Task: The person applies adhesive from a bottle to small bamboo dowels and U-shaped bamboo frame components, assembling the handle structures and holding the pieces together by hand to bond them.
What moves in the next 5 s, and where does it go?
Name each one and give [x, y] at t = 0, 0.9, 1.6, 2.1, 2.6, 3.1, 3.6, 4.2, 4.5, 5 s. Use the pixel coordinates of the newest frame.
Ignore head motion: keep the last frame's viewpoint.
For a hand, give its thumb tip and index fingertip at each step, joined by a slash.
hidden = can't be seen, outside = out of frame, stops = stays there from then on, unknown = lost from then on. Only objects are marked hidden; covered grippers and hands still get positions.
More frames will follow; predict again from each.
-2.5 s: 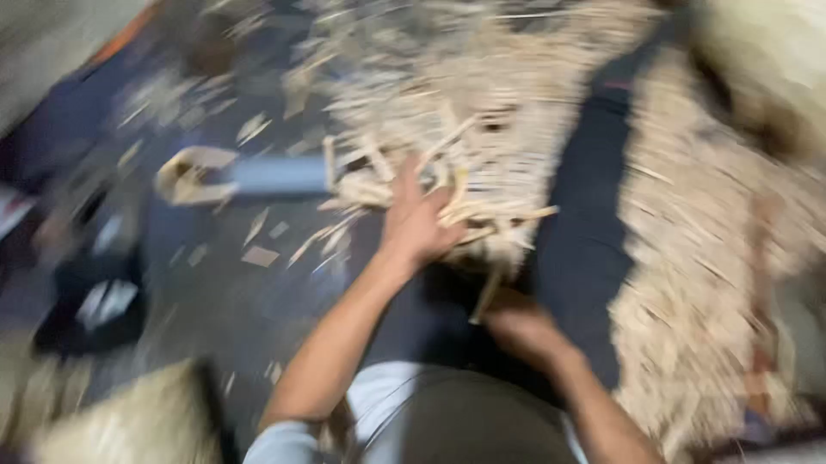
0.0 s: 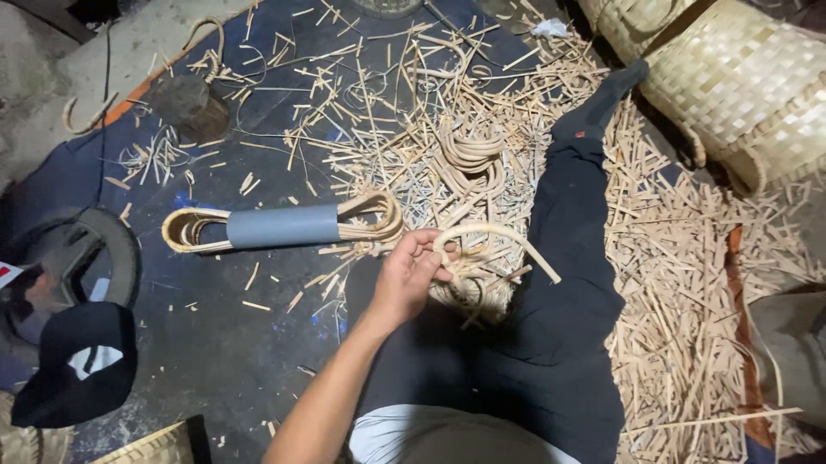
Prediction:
glue bottle with red nozzle: hidden [495, 345] [601, 306] [656, 315] [673, 333] [644, 356] [636, 364] [631, 367] [649, 356] [671, 344]
pale U-shaped bamboo handle: [488, 228] [430, 279] [485, 261] [511, 304] [517, 322] [515, 321] [510, 325] [505, 333] [510, 338] [518, 343]
left hand: [438, 253]/[442, 235] [416, 273]/[430, 256] [474, 296]/[477, 269] [479, 295]/[492, 280] [497, 311]/[511, 301] [505, 320]/[511, 309] [510, 325]/[511, 314] [495, 329]/[499, 320] [495, 333]/[497, 325] [502, 331]/[502, 328]
right hand: [743, 400]/[775, 368] [488, 362]/[486, 321] [578, 323]/[605, 280] [635, 334]/[662, 288] [642, 343]/[673, 304] [609, 366]/[644, 319] [603, 369]/[639, 325] [603, 367]/[646, 327] [624, 360]/[650, 326] [652, 350]/[653, 314]

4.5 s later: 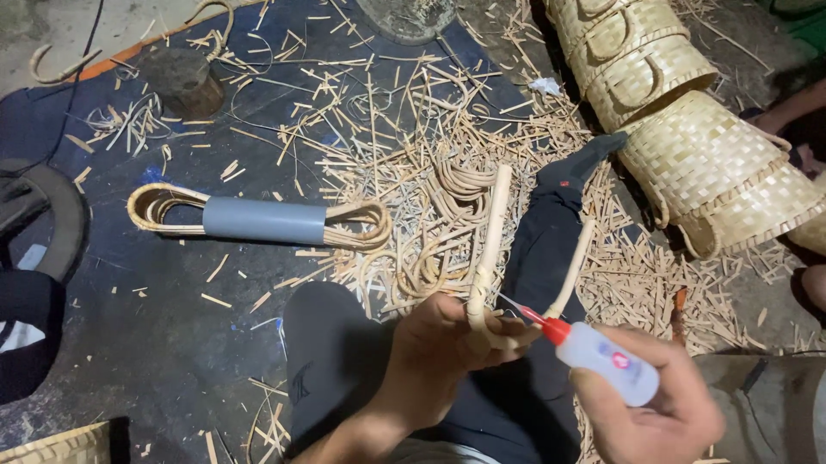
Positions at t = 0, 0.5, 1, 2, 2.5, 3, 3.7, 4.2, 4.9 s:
glue bottle with red nozzle: [605, 362] [621, 354] [618, 355] [616, 351] [651, 354] [611, 344] stops
pale U-shaped bamboo handle: [494, 339] [494, 343] [495, 346] [490, 350] [476, 319] hidden hidden hidden [511, 336]
left hand: [481, 334]/[482, 328] [484, 335]/[484, 333] [484, 337]/[485, 330] [479, 334]/[484, 325] [422, 291]/[446, 294] [386, 281]/[398, 266] [419, 334]/[416, 316] [423, 334]/[418, 317] [414, 336]/[408, 315]
right hand: [585, 366]/[607, 338] [608, 357]/[606, 330] [604, 357]/[612, 335] [600, 357]/[609, 330] [648, 363]/[641, 333] [595, 349]/[613, 323] stops

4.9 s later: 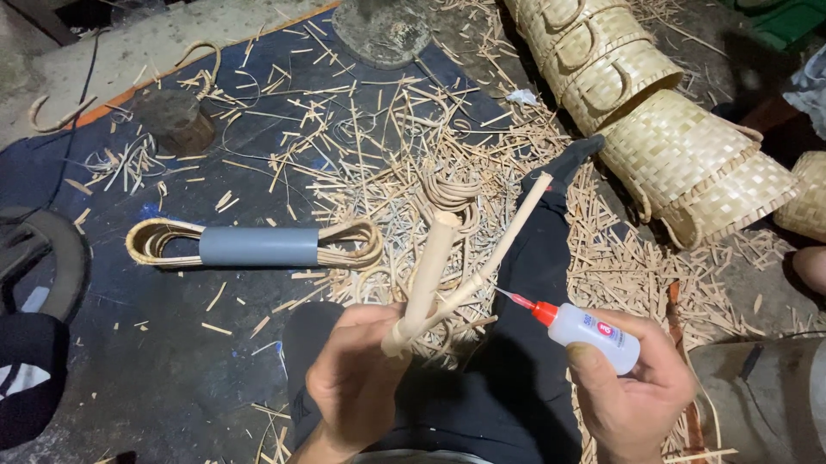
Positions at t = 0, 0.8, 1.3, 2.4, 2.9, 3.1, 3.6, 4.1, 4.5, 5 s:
glue bottle with red nozzle: [591, 338] [592, 325] [583, 333] [568, 347] [572, 339] [574, 339] [567, 337] [571, 353] stops
pale U-shaped bamboo handle: [412, 331] [216, 408] [202, 433] stops
U-shaped bamboo handle with brown marks: hidden hidden hidden hidden [455, 333] [462, 326] [462, 327] [464, 314] stops
left hand: [402, 349]/[394, 329] [203, 406]/[201, 403] [396, 325]/[396, 324] [411, 325]/[404, 298] [429, 316]/[436, 300] [445, 317]/[443, 295] [451, 331]/[449, 304] [461, 344]/[454, 313] [459, 349]/[448, 318] [460, 346]/[453, 320]
right hand: [577, 345]/[593, 317] [623, 335]/[595, 333] [615, 343]/[589, 330] [592, 361]/[572, 340] [578, 355]/[567, 318] [575, 354]/[572, 317] [561, 354]/[568, 312] [560, 360]/[573, 326] [559, 366]/[575, 332] [562, 365]/[577, 334]

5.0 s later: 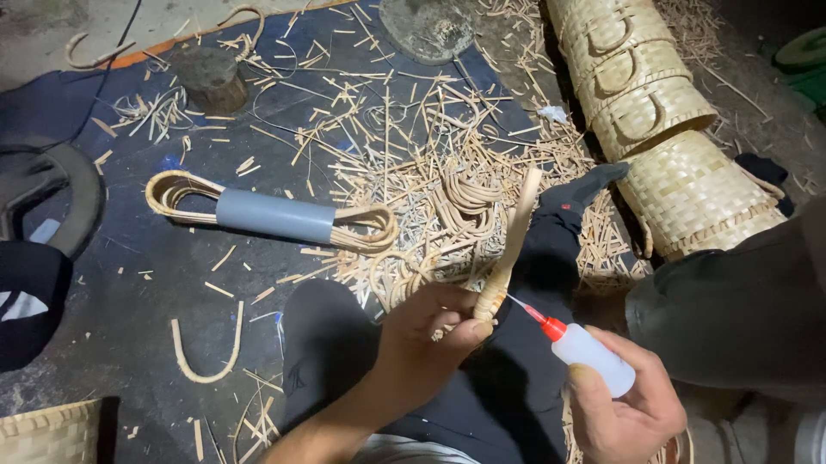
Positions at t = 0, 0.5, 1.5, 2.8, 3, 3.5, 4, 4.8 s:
glue bottle with red nozzle: [591, 358] [588, 358] [625, 374] [602, 356] [599, 357] [604, 362] [609, 366] [620, 362]
U-shaped bamboo handle with brown marks: [489, 303] [490, 305] [518, 357] [486, 342] [486, 342] [487, 333] [487, 328] [460, 312]
left hand: [481, 330]/[476, 305] [483, 332]/[476, 303] [515, 366]/[508, 345] [479, 347]/[475, 323] [478, 345]/[474, 321] [478, 344]/[475, 318] [476, 342]/[470, 316] [432, 313]/[434, 293]
right hand: [577, 364]/[595, 336] [577, 361]/[588, 335] [629, 383]/[615, 356] [599, 363]/[597, 338] [593, 363]/[596, 339] [599, 367]/[601, 345] [601, 372]/[607, 349] [621, 368]/[614, 347]

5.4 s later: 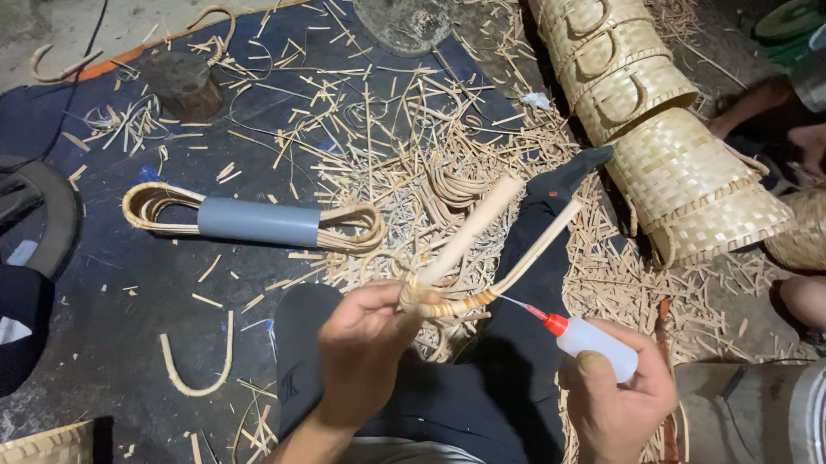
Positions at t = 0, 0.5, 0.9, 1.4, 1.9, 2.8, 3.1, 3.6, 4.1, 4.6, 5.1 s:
glue bottle with red nozzle: [595, 347] [594, 347] [594, 345] [589, 349] [587, 357] [567, 343] [580, 356] [586, 358] [581, 354] [588, 349] [598, 379]
U-shaped bamboo handle with brown marks: [440, 308] [433, 310] [422, 312] [192, 363] [185, 384] stops
thin U-shaped bamboo handle: hidden hidden hidden hidden hidden [358, 320] [408, 301] [414, 288] stops
thick U-shaped bamboo handle: hidden hidden hidden hidden hidden hidden hidden [409, 318] [333, 318] [426, 326] [481, 355]
left hand: [412, 312]/[412, 291] [413, 321]/[413, 295] [409, 309]/[410, 289] [173, 362]/[173, 360] [365, 288]/[374, 266] [355, 297]/[347, 259] [407, 294]/[401, 273] [391, 321]/[392, 320] [334, 336]/[319, 307] [407, 314]/[410, 299] [472, 350]/[473, 329]
right hand: [591, 355]/[596, 328] [585, 350]/[599, 328] [594, 352]/[595, 331] [608, 364]/[583, 353] [601, 370]/[581, 358] [583, 354]/[558, 339] [594, 368]/[568, 345] [603, 372]/[573, 347] [599, 367]/[571, 343] [599, 365]/[579, 337] [595, 389]/[593, 360]

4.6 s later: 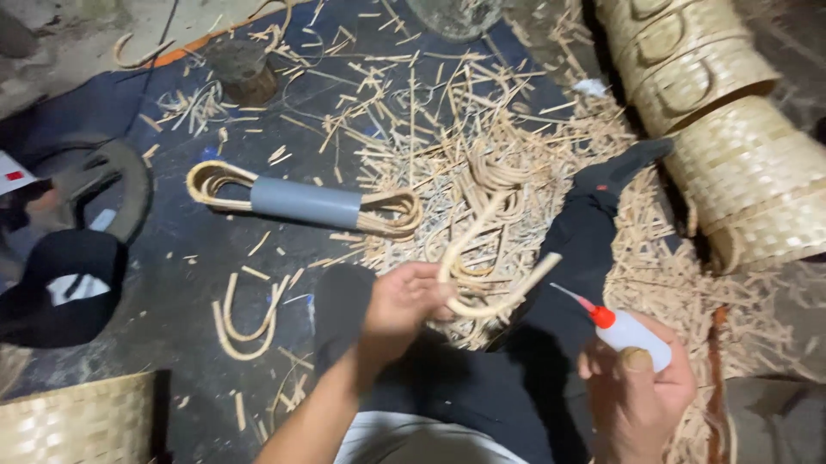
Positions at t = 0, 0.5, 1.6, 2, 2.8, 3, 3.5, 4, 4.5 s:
glue bottle with red nozzle: [631, 338] [640, 368] [632, 373] [630, 374] [635, 371] [635, 372] [656, 373] [638, 367] [634, 367]
thick U-shaped bamboo handle: [462, 304] [517, 335] [518, 331] [517, 333] [514, 337] [514, 337] [503, 319] [466, 292] [466, 296]
left hand: [444, 290]/[448, 277] [508, 328]/[510, 309] [516, 340]/[513, 313] [516, 341]/[514, 318] [508, 339]/[510, 320] [508, 341]/[509, 321] [481, 309]/[486, 294] [441, 290]/[444, 266] [443, 302]/[447, 277]
right hand: [642, 355]/[622, 326] [636, 377]/[636, 349] [617, 370]/[638, 351] [616, 373]/[635, 355] [623, 371]/[635, 352] [620, 373]/[634, 355] [646, 378]/[648, 351] [625, 368]/[643, 346] [618, 369]/[644, 344]

